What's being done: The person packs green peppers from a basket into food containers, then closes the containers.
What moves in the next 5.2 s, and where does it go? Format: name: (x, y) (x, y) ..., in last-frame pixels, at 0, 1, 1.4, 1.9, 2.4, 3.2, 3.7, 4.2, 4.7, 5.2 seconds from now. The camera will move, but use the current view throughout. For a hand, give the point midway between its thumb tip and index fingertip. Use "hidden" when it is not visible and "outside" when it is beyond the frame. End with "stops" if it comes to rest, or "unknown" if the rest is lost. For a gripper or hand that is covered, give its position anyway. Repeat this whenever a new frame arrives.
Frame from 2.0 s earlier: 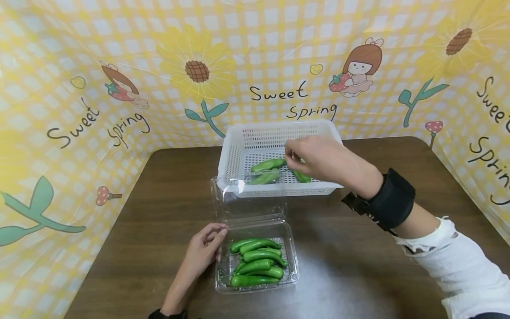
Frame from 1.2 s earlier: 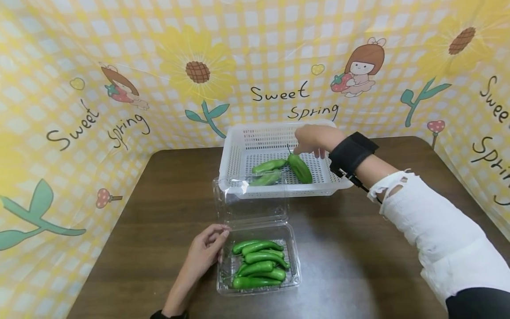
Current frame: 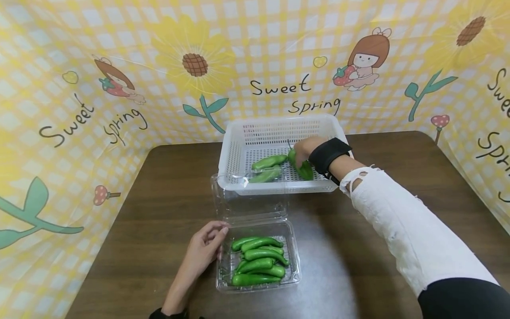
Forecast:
large green pepper: (300, 164) (304, 158) (305, 153) (312, 151) (322, 163) (325, 189) (299, 212) (272, 227) (260, 234) (254, 235)
right hand: (293, 164) (291, 156) (293, 152) (297, 148) (306, 159) (308, 187) (287, 211) (262, 224) (251, 229) (248, 229)

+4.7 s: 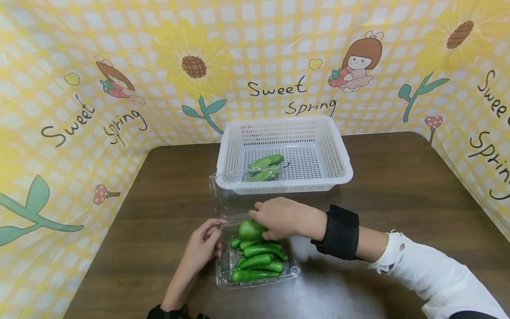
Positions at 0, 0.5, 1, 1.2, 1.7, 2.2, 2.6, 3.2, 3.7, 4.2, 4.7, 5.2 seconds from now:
right hand: (248, 227) (245, 227) (247, 229) (247, 228) (251, 226) (257, 214) (265, 180) (274, 150) (267, 156) (264, 166) (259, 172) (258, 171)

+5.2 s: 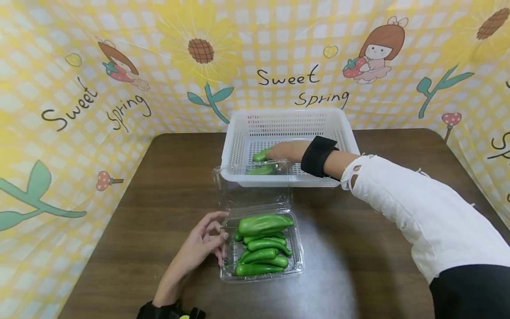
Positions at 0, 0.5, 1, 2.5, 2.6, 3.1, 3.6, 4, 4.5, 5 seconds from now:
tapered light green pepper: (264, 169) (271, 162) (277, 152) (306, 168) (303, 177) (280, 220) (269, 235) (265, 239) (262, 239) (260, 240)
right hand: (264, 164) (276, 162) (283, 153) (309, 173) (306, 181) (288, 220) (277, 234) (271, 237) (268, 237) (264, 237)

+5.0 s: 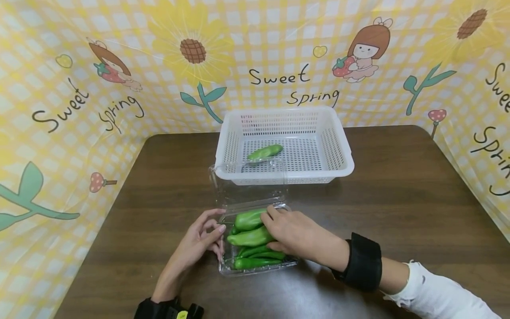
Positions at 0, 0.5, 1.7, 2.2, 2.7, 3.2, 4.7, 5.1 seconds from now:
right hand: (258, 233) (255, 236) (258, 183) (271, 137) (266, 113) (258, 126) (258, 155) (260, 155)

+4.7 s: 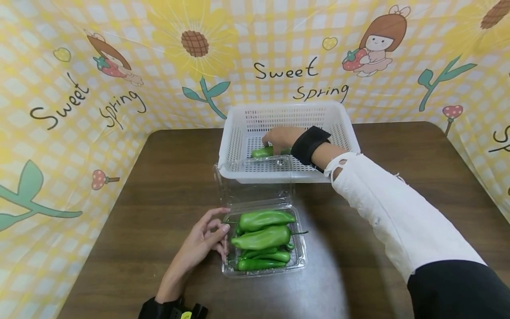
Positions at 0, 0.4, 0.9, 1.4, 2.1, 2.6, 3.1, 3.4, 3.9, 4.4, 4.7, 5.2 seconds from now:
green pepper with curved stem: (265, 152) (265, 152) (268, 147) (274, 135) (295, 128) (304, 145) (305, 170) (298, 192) (287, 225) (269, 246) (264, 254) (257, 261)
right hand: (263, 153) (265, 153) (267, 148) (274, 137) (294, 133) (304, 152) (306, 175) (300, 197) (290, 228) (276, 246) (272, 250) (261, 256)

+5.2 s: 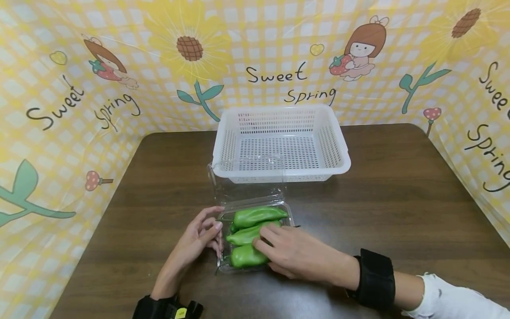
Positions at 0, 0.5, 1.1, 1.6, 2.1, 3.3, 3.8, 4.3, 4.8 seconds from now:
right hand: (254, 251) (251, 253) (250, 251) (256, 237) (253, 239) (252, 221) (261, 181) (269, 153) (269, 162)

